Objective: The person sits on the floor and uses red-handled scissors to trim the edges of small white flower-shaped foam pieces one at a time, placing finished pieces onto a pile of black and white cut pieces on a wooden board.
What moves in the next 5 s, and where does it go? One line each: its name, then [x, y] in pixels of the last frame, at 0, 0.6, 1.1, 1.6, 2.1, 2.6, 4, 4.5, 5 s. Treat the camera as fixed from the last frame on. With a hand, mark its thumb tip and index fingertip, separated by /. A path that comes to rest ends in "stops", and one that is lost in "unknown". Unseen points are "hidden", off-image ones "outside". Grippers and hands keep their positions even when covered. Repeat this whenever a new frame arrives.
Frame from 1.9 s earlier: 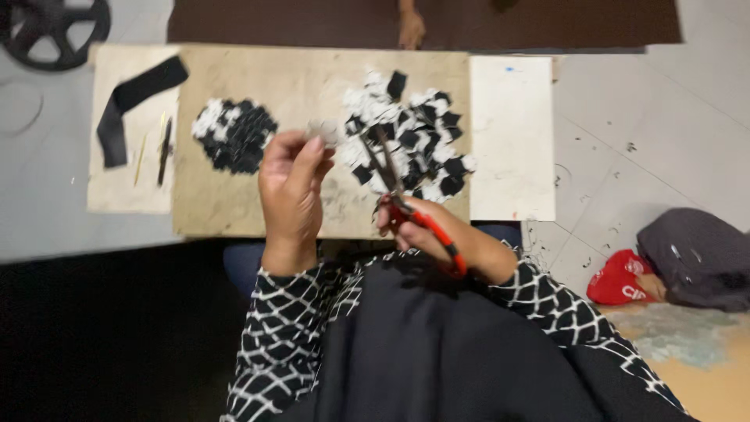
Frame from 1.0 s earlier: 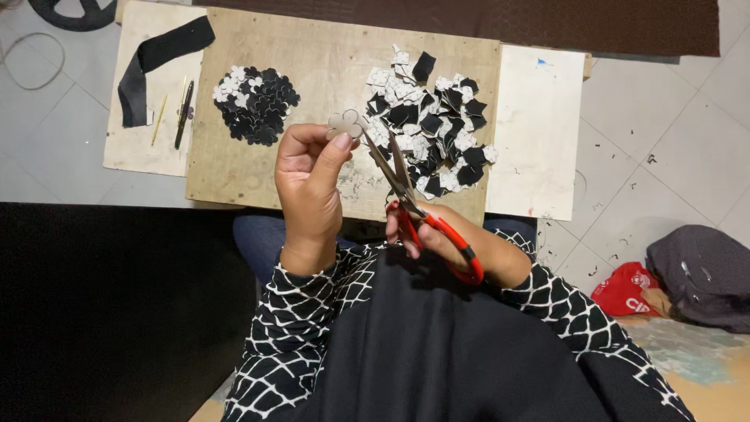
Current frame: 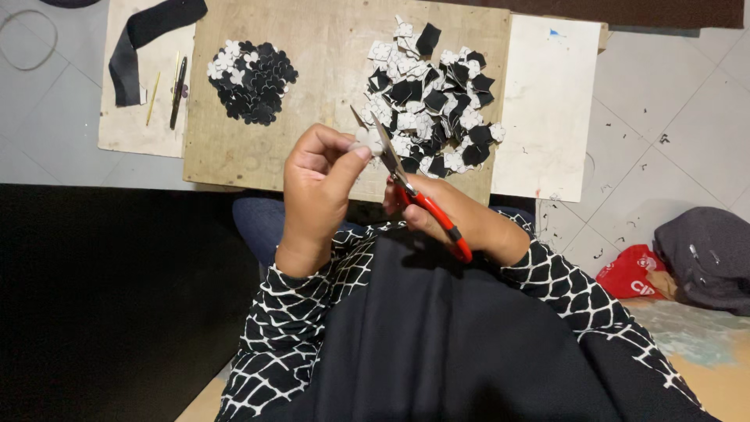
red-handled scissors: [408, 188] [407, 182] [402, 182] [407, 185] [398, 190] [395, 190] [397, 190] [395, 190] [389, 193]
white flower-shaped foam piece: [368, 142] [376, 139] [368, 141] [368, 141] [354, 144] [347, 142] [366, 156] [372, 158] [355, 163]
left hand: [363, 150]/[351, 150] [372, 150]/[365, 151] [365, 151]/[356, 151] [363, 150]/[354, 149] [350, 151]/[342, 142] [345, 149]/[331, 139] [365, 167]/[358, 162] [367, 166]/[361, 163] [355, 171]/[346, 168]
right hand: [407, 213]/[387, 196] [411, 209]/[379, 187] [415, 207]/[388, 202] [420, 210]/[402, 213] [405, 216]/[405, 218] [402, 217]/[405, 219] [404, 216]/[386, 210] [404, 216]/[385, 211] [394, 220]/[397, 220]

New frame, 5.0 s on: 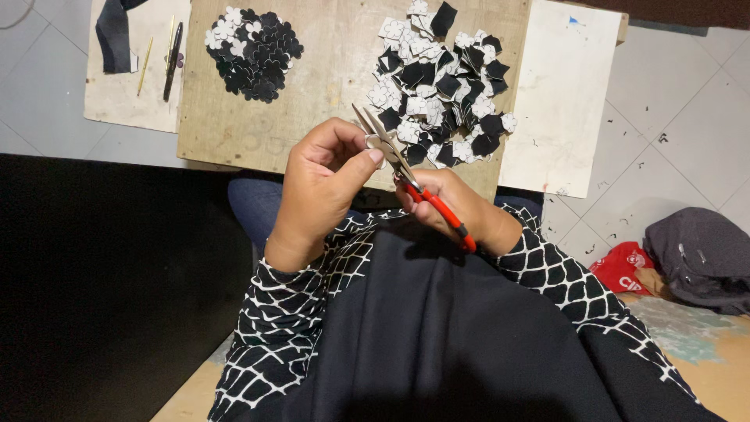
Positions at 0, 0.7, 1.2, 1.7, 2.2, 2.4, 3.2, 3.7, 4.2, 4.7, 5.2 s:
white flower-shaped foam piece: [377, 147] [370, 142] [359, 136] [351, 133] [357, 144] stops
left hand: [377, 155]/[367, 151] [364, 144]/[358, 144] [353, 135]/[347, 133] [349, 133]/[343, 126] [359, 143]/[353, 137] stops
right hand: [418, 210]/[414, 209] [414, 202]/[416, 207] [410, 200]/[414, 206] [408, 203]/[415, 208] [409, 208]/[408, 209] [408, 207]/[404, 207] [406, 204]/[400, 204] [406, 204]/[394, 201] [409, 203]/[397, 203] [408, 202]/[405, 206] [408, 203]/[409, 207]

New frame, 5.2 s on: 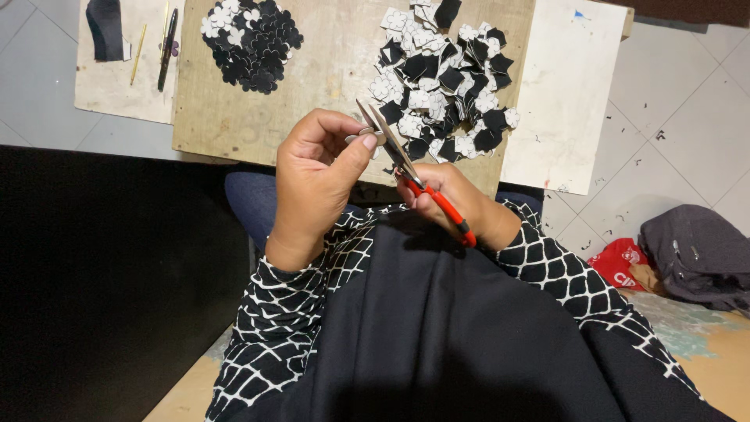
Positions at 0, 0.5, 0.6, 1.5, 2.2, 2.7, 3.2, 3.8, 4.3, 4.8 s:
red-handled scissors: [412, 176] [413, 178] [413, 178] [413, 182] [414, 184] [420, 177] [450, 153] [504, 129] [518, 120] [520, 124]
white flower-shaped foam piece: [364, 137] [366, 139] [365, 139] [355, 129] [359, 137] [347, 120] [243, 37] hidden hidden hidden
left hand: [371, 140]/[362, 133] [372, 142]/[363, 136] [371, 142]/[362, 135] [355, 135]/[329, 107] [361, 144]/[331, 115] [343, 126]/[337, 106] [264, 24]/[258, 22] [431, 169]/[395, 90] [435, 88]/[429, 61] [420, 69]/[422, 57]
right hand: [416, 201]/[415, 204] [415, 203]/[410, 203] [416, 203]/[413, 204] [412, 202]/[418, 206] [415, 210]/[421, 207] [416, 199]/[421, 195] [447, 164]/[442, 176] [501, 123]/[478, 143] [517, 106]/[488, 129] [512, 110]/[490, 133]

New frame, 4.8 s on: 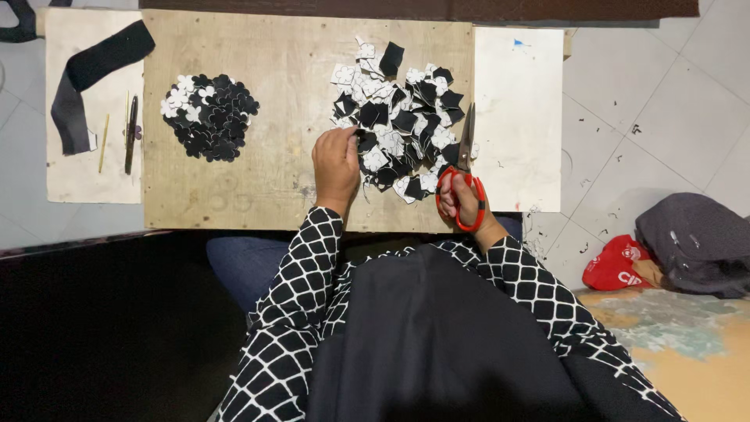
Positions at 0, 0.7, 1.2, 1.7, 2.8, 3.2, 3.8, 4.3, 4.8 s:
red-handled scissors: [463, 169] [462, 169] [435, 131] [484, 132] [379, 196] stops
white foam piece with flower outline: [362, 140] [348, 135] [356, 88] [416, 166] [346, 155] [348, 152] [348, 152] [338, 151] [337, 152]
left hand: [360, 129]/[360, 118] [346, 123]/[344, 114] [351, 103]/[345, 89] [400, 180]/[399, 155] [348, 161]/[338, 162] [349, 160]/[340, 165] [350, 159]/[341, 162] [338, 159]/[330, 160] [338, 161]/[330, 164]
right hand: [453, 157]/[437, 180] [445, 158]/[434, 180] [428, 147]/[403, 151] [428, 166]/[427, 160] [377, 225]/[359, 200] [388, 223]/[363, 210] [391, 223]/[373, 218] [385, 221]/[373, 218] [386, 222]/[367, 210]

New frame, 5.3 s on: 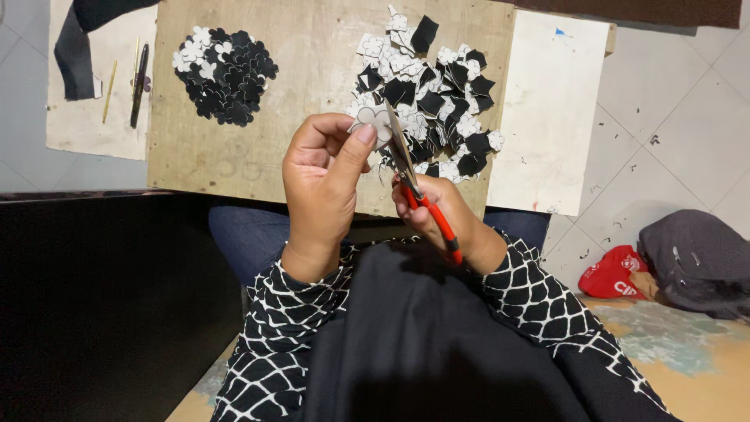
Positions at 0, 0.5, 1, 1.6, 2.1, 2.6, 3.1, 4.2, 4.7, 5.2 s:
white foam piece with flower outline: [371, 125] [365, 126] [364, 125] [371, 137] [363, 142] [391, 154] [399, 159] [384, 152] [370, 147] [367, 154]
left hand: [367, 133]/[358, 124] [360, 135]/[346, 123] [351, 131]/[334, 115] [362, 147]/[329, 121] [357, 149]/[324, 122] [385, 162]/[373, 142] [395, 164]/[388, 155] [376, 148]/[372, 147] [363, 144]/[358, 141] [366, 147]/[361, 142]
right hand: [419, 213]/[396, 203] [416, 217]/[394, 205] [414, 213]/[407, 216] [414, 221]/[386, 202] [413, 219]/[395, 213] [433, 221]/[389, 203] [440, 221]/[403, 217] [422, 215]/[406, 211] [416, 215]/[411, 215] [417, 217]/[408, 217]

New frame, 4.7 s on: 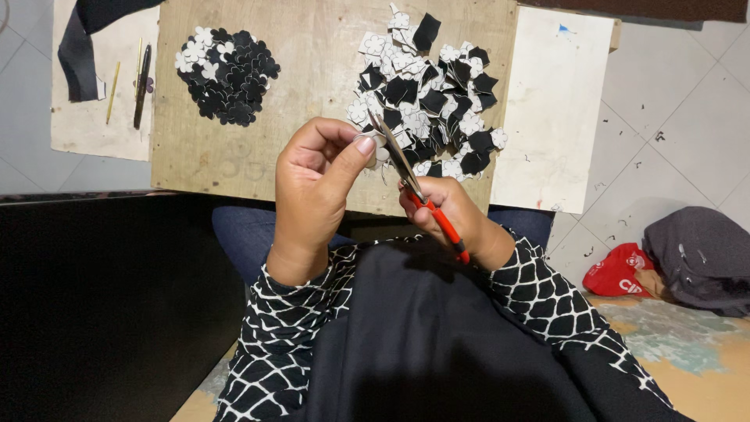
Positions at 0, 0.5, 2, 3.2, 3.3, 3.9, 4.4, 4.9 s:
white foam piece with flower outline: [373, 147] [370, 153] [369, 135] [357, 144] [356, 144] [355, 138] [359, 143] [376, 155]
left hand: [366, 143]/[361, 140] [369, 146]/[364, 141] [368, 143]/[368, 139] [360, 149]/[356, 139] [361, 150]/[355, 140] [355, 144]/[346, 131] [357, 150]/[341, 135] [374, 162]/[365, 149]
right hand: [420, 215]/[415, 214] [421, 216]/[412, 216] [421, 210]/[414, 214] [418, 218]/[412, 217] [419, 218]/[413, 218] [416, 219]/[417, 220] [419, 222]/[417, 222] [422, 223]/[392, 206]

